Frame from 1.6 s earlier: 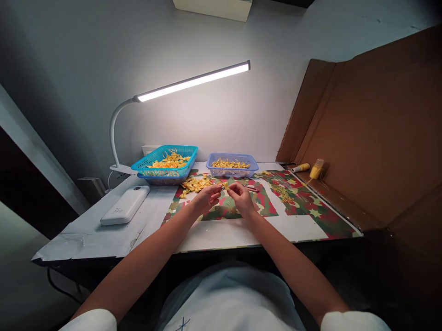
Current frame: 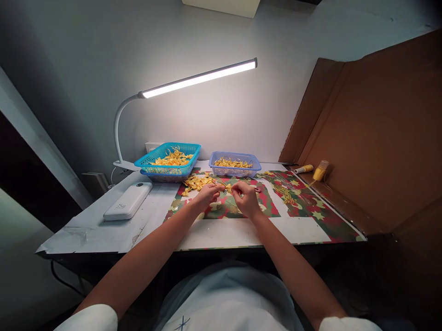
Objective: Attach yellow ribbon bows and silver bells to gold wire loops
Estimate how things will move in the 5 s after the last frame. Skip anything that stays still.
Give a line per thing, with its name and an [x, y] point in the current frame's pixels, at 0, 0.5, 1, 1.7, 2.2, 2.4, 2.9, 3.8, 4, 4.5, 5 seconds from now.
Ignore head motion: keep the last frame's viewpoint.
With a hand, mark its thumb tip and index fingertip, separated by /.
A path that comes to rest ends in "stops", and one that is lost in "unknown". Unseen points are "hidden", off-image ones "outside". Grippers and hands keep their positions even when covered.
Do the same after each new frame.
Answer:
left hand: [227, 190]/[221, 191] [227, 186]/[221, 190] [228, 188]/[224, 188] [227, 186]/[224, 188] [226, 185]/[223, 187] [227, 185]/[223, 187] [228, 185]/[224, 187] [221, 181]/[221, 180] [221, 182]/[221, 180] unknown
right hand: [234, 190]/[232, 194] [230, 187]/[229, 191] [228, 188]/[226, 184] [246, 172]/[243, 175] [240, 178]/[239, 180] [238, 180]/[237, 183] [239, 180]/[239, 182] [259, 169]/[258, 173] [263, 160]/[262, 164] [275, 151]/[274, 155] [259, 165]/[255, 167]

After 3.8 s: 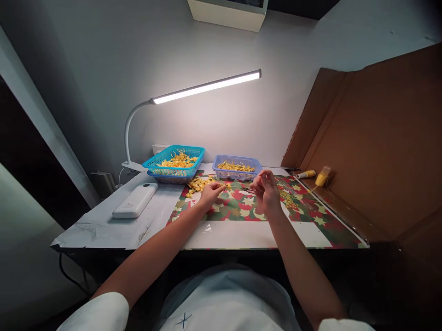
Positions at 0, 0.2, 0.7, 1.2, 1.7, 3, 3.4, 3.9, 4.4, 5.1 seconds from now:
right hand: [261, 173]/[260, 177] [265, 164]/[263, 168] [275, 156]/[275, 160] [260, 169]/[257, 171] [240, 187]/[237, 186] [234, 196]/[233, 202] [234, 196]/[234, 203] [235, 196]/[235, 203] [235, 197]/[235, 204] [235, 194]/[234, 200]

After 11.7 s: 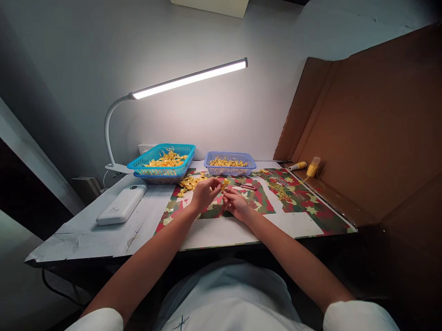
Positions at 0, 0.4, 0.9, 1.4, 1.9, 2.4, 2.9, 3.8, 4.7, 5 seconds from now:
right hand: [220, 191]/[224, 193] [221, 191]/[224, 193] [222, 190]/[225, 192] [223, 189]/[225, 192] [225, 191]/[226, 196] [226, 191]/[226, 197] [227, 193]/[224, 191] [231, 188]/[227, 187] stops

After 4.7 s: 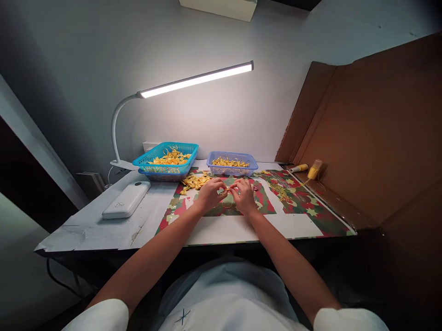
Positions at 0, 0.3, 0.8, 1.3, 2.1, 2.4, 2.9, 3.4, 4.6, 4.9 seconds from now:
right hand: [231, 188]/[228, 190] [231, 188]/[228, 190] [232, 187]/[230, 189] [229, 187]/[228, 190] [261, 173]/[259, 175] [267, 173]/[266, 173] [279, 173]/[278, 173] [267, 161]/[269, 165] [263, 138]/[266, 141] [265, 138]/[268, 142]

